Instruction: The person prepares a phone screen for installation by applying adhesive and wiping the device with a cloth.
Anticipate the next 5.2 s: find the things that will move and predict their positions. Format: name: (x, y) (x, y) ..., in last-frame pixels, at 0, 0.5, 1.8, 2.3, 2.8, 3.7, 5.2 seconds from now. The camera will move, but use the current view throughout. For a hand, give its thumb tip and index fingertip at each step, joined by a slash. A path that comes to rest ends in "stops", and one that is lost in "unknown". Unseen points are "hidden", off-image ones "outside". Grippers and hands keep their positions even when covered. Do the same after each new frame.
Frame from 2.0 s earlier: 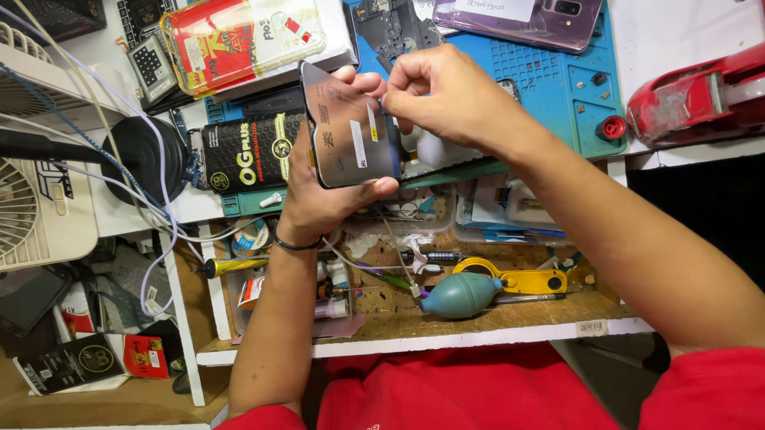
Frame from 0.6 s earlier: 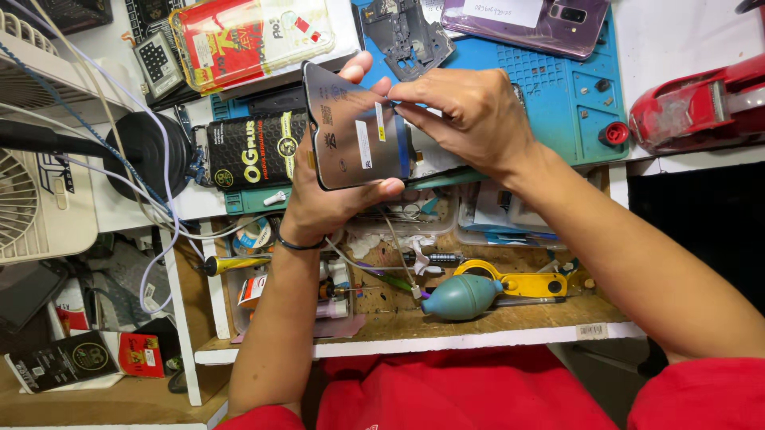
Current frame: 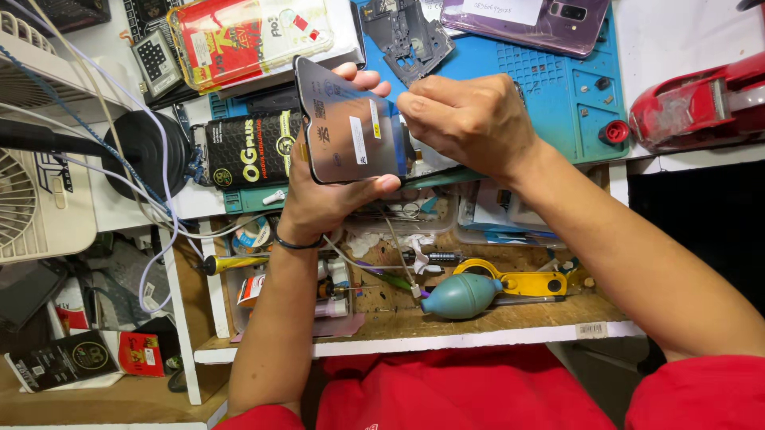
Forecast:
black phone screen with gold logo and grey back: (350, 124) (349, 127) (351, 128) (351, 131) (355, 132) (351, 127) (389, 108)
small blue protective film strip: (399, 141) (408, 131) (445, 221) (415, 263) (404, 258) stops
left hand: (394, 183)/(358, 78) (394, 183)/(347, 75) (396, 185)/(356, 84) (396, 185)/(355, 81) (399, 185)/(353, 80) (399, 181)/(348, 74) (436, 165)/(387, 60)
right hand: (408, 100)/(413, 111) (430, 121)/(435, 135) (471, 219)/(470, 229) (458, 267)/(442, 270) (437, 209)/(429, 195) (453, 187)/(458, 174) (464, 183)/(420, 163)

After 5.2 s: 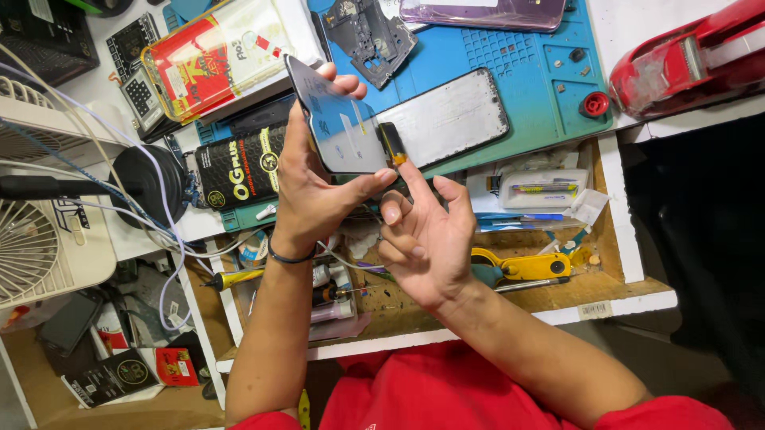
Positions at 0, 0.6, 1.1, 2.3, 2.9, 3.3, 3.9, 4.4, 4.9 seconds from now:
black phone screen with gold logo and grey back: (338, 122) (388, 99) (390, 101) (404, 110) (393, 109) (395, 113) (362, 113) (372, 106) (411, 112)
left hand: (392, 171)/(331, 75) (413, 161)/(361, 60) (409, 165)/(356, 64) (414, 173)/(353, 79) (410, 172)/(339, 78) (408, 176)/(338, 83) (390, 185)/(335, 89) (402, 174)/(342, 82) (421, 174)/(345, 75)
right hand: (434, 180)/(391, 165) (450, 196)/(400, 171) (618, 177)/(592, 156) unknown

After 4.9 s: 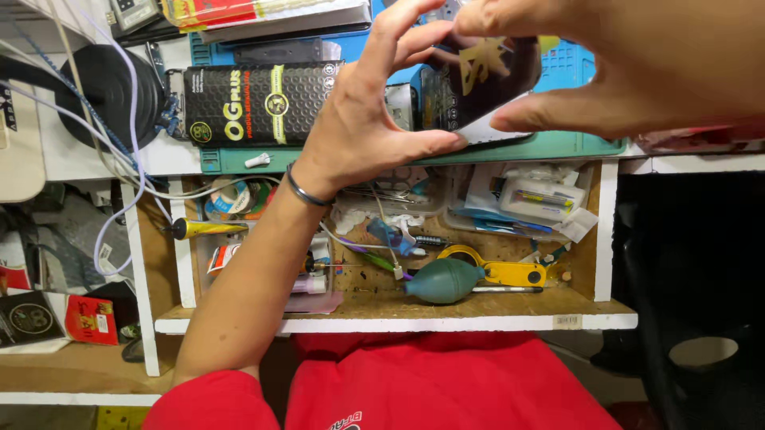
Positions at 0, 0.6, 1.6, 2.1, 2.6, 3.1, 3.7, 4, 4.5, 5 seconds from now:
black phone screen with gold logo and grey back: (484, 69) (474, 75) (470, 83) (471, 82) (470, 84) (467, 84) (468, 88) (470, 89) stops
left hand: (468, 142)/(432, 3) (463, 141)/outside (340, 161)/(361, 133) (331, 165)/(359, 155) stops
right hand: (505, 128)/(461, 30) (505, 120)/(475, 65) (505, 128)/(473, 68) (497, 128)/(467, 66) (500, 129)/(474, 74) (500, 128)/(472, 74) (504, 130)/(472, 77) (507, 130)/(476, 80) stops

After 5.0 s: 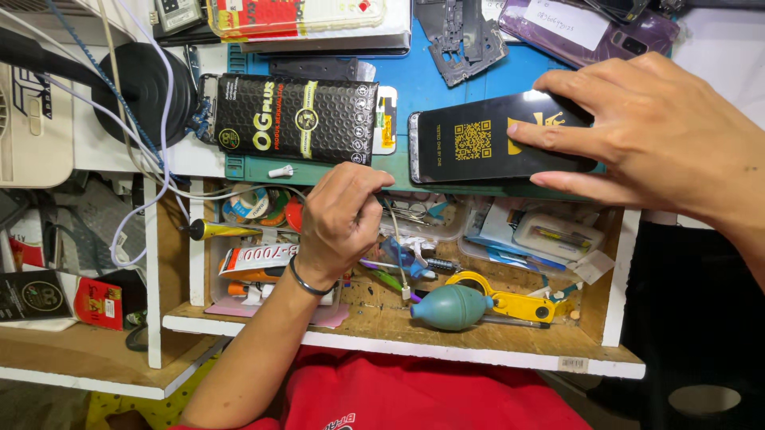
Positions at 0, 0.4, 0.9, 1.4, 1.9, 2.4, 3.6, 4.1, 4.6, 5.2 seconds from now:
left hand: (362, 192)/(387, 182) (410, 214)/(415, 167) (444, 247)/(436, 184) (429, 238)/(431, 188) (404, 230)/(417, 173) (422, 249)/(442, 197) (386, 195)/(426, 157) (379, 193)/(423, 156) (387, 189)/(424, 155) (382, 188)/(427, 141)
right hand: (544, 180)/(515, 129) (539, 182)/(513, 130) (539, 182)/(513, 132) (538, 178)/(514, 134) (532, 178)/(510, 133) (532, 179)/(503, 134) (531, 180)/(504, 134) (529, 180)/(506, 135) stops

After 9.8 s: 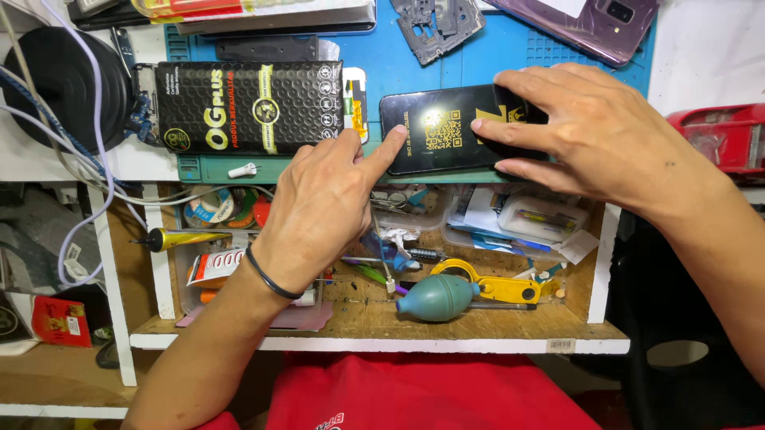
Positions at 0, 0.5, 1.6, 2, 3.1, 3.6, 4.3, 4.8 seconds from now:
left hand: (351, 181)/(399, 132) (349, 180)/(399, 132) (349, 178)/(399, 131) (350, 177)/(401, 131) (455, 197)/(463, 138) (437, 202)/(453, 144) (462, 206)/(474, 139) (483, 194)/(519, 128)

